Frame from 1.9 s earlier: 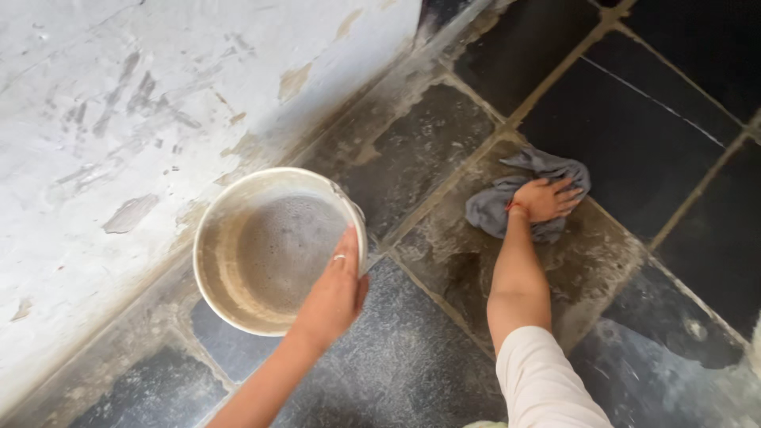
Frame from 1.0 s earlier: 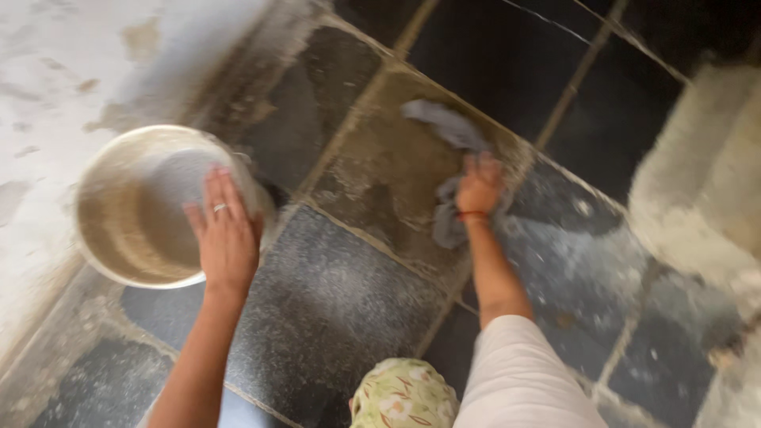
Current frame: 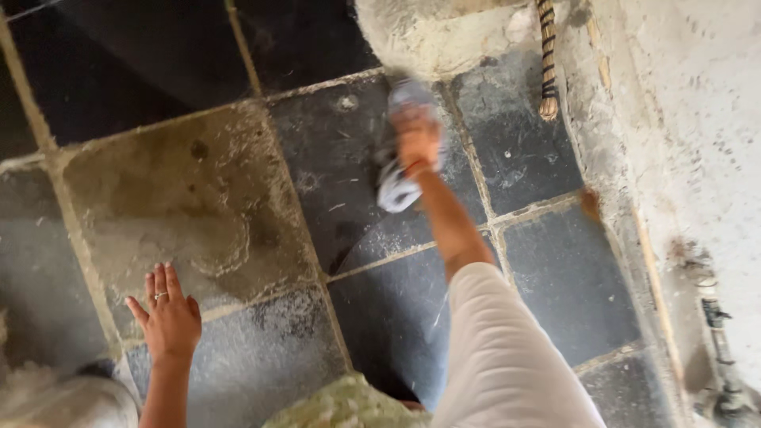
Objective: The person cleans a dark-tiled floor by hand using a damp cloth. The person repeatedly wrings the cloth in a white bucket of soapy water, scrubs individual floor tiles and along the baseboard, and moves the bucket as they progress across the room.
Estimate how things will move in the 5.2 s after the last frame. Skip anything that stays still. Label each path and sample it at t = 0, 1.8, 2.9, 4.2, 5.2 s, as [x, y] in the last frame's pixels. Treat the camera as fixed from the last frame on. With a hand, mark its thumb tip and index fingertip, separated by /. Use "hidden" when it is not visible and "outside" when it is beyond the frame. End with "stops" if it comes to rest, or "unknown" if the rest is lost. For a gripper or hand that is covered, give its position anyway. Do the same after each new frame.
white plastic bucket: [77, 404] hidden outside outside outside
grey cleaning cloth: [407, 149] [528, 236] outside outside [235, 344]
right hand: [415, 127]/[412, 106] [505, 225]/[522, 208] outside [207, 424]/outside [237, 384]/[228, 349]

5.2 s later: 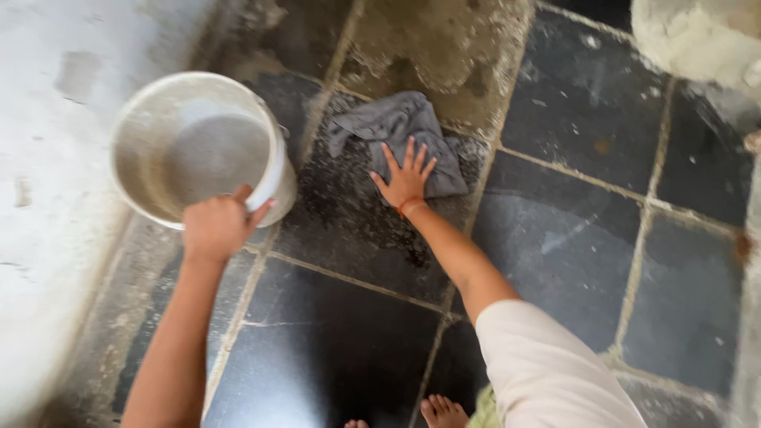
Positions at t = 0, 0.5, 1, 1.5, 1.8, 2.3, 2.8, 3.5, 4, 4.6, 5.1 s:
white plastic bucket: [204, 152] [232, 154] [259, 170] [267, 185] [267, 185] [267, 185] [267, 185] [187, 155] [204, 234] [125, 326] [108, 340]
grey cleaning cloth: [398, 140] [456, 141] [641, 257] [403, 195] [619, 206] [647, 299] [370, 222] [578, 299] [447, 302] [315, 179] [271, 173]
left hand: [273, 198]/[247, 194] [237, 189]/[217, 193] [238, 170]/[219, 176] [463, 223]/[483, 195] [440, 252]/[444, 210] [429, 270]/[437, 216] [347, 221]/[363, 187] [253, 200]/[238, 199] [232, 295]/[220, 289] [145, 390]/[130, 372] [162, 361]/[129, 342]
right hand: [372, 172]/[387, 142] [483, 175]/[485, 154] [590, 257]/[619, 252] [408, 250]/[409, 226] [600, 252]/[618, 235] [566, 296]/[587, 286] [324, 282]/[316, 255] [557, 298]/[571, 288] [391, 316]/[394, 295] [344, 168]/[335, 164] [314, 214]/[306, 178]

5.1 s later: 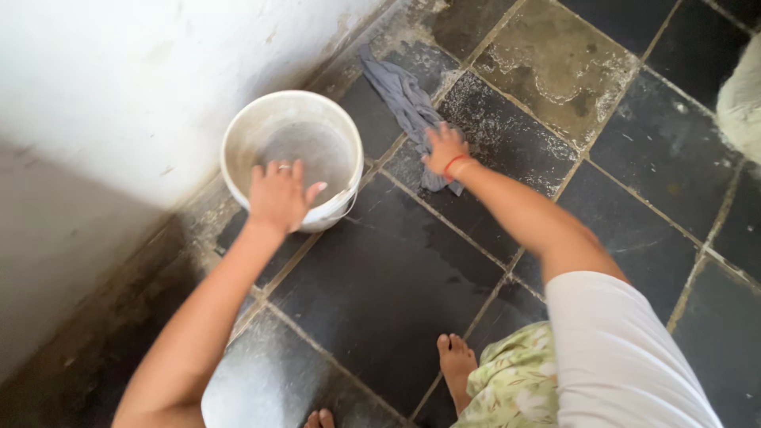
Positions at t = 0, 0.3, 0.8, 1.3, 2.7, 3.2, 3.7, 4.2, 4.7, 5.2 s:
white plastic bucket: [293, 159] [282, 190] stops
grey cleaning cloth: [408, 113] [410, 112] [483, 102] [386, 63] [438, 217] [452, 212] [427, 253] [605, 367] [508, 321] [662, 375]
left hand: [325, 188]/[302, 170] [426, 176]/[421, 153] [376, 183]/[368, 164] [379, 189]/[370, 170] [397, 130]/[395, 90] [415, 169]/[387, 122] [462, 189]/[448, 146] [438, 255]/[447, 213] [400, 269]/[418, 231] [408, 284]/[454, 263]
right hand: [427, 157]/[431, 126] [411, 162]/[407, 138] [496, 103]/[514, 92] [370, 68]/[383, 49] [420, 241]/[430, 220] [469, 224]/[476, 210] [386, 251]/[406, 235] [580, 378]/[608, 371] [470, 339]/[490, 327] [632, 383]/[657, 378]

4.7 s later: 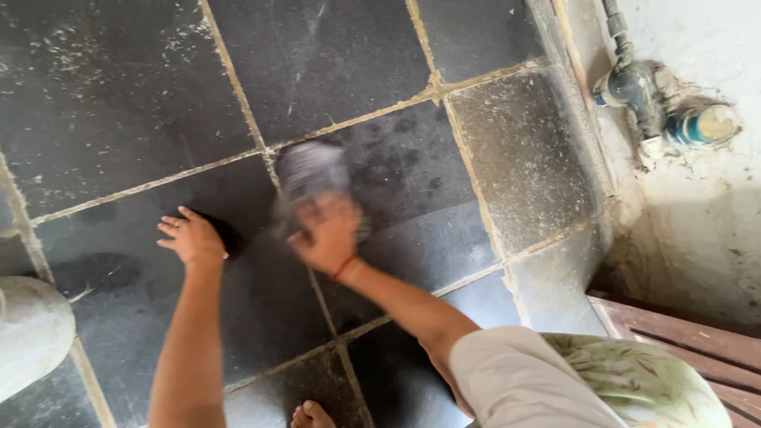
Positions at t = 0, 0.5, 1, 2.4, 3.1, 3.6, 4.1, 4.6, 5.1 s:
grey cleaning cloth: [313, 184] [454, 72] [533, 170] [284, 271] [510, 23] [525, 110] [256, 181] [479, 221] [182, 317]
left hand: [219, 245]/[182, 204] [224, 256]/[231, 194] [228, 253]/[236, 186] [240, 235]/[232, 199] [298, 163]/[285, 138] [301, 168]/[287, 142] [216, 163]/[197, 127] [59, 186]/[13, 145] outside
right hand: [306, 235]/[307, 207] [445, 104]/[455, 78] [498, 171]/[525, 163] [289, 308]/[276, 284] [494, 52]/[509, 25] [494, 118]/[519, 104] [269, 220]/[246, 195] [439, 240]/[455, 218] [205, 355]/[174, 341]

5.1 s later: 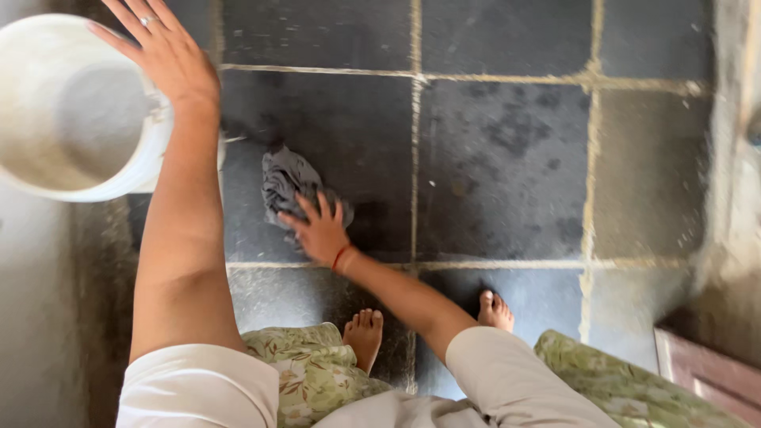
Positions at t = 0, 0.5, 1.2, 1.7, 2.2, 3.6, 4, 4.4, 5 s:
white plastic bucket: [93, 109] [74, 124] [79, 140] [268, 52] [319, 42] stops
grey cleaning cloth: [297, 193] [380, 102] [350, 144] [241, 232] [234, 125] [153, 122] [184, 244] [237, 169] [114, 67]
left hand: [178, 48]/outside [177, 104]/[140, 91] [193, 129]/[176, 129] [350, 82]/[348, 84] [205, 157]/[188, 137] [183, 251]/[139, 255] [171, 267]/[134, 259] [182, 215]/[153, 209] [203, 226]/[173, 208]
right hand: [302, 233]/[286, 209] [383, 133]/[382, 104] [347, 192]/[341, 164] [276, 270]/[253, 254] [252, 151]/[233, 124] [187, 159]/[160, 138] [225, 266]/[190, 260] [260, 205]/[236, 184] [148, 90]/[124, 72]

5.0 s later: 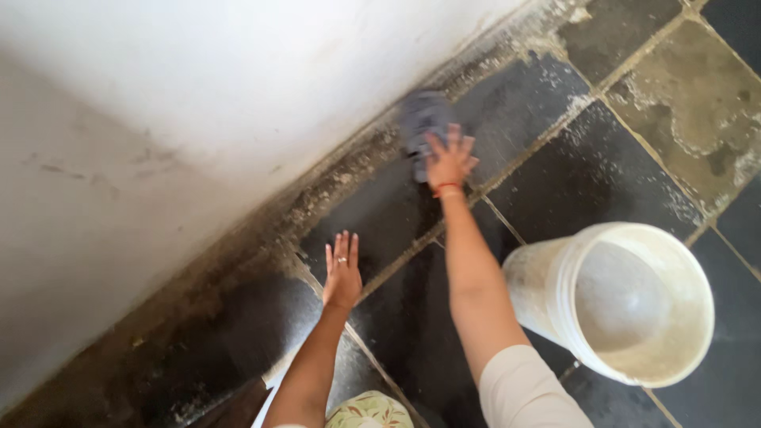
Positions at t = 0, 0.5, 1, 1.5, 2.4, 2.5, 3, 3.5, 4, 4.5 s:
white plastic bucket: [616, 303] [616, 303] [616, 303] [616, 303] [588, 295] [588, 310] [589, 287] [566, 281] [565, 292] [592, 286]
grey cleaning cloth: [426, 128] [349, 173] [394, 242] [435, 331] outside outside outside [524, 404] [505, 426] outside
left hand: [353, 265]/[352, 235] [348, 267]/[347, 236] [336, 266]/[334, 237] [541, 302]/[569, 289] [525, 330]/[572, 312] [538, 346]/[584, 323] [573, 335]/[604, 292] [565, 334]/[548, 299] [574, 345]/[558, 312] [578, 358]/[564, 330]
right hand: [425, 157]/[427, 136] [346, 223]/[328, 196] [409, 280]/[397, 262] [433, 376]/[430, 353] outside outside outside [476, 424]/[499, 400] outside outside

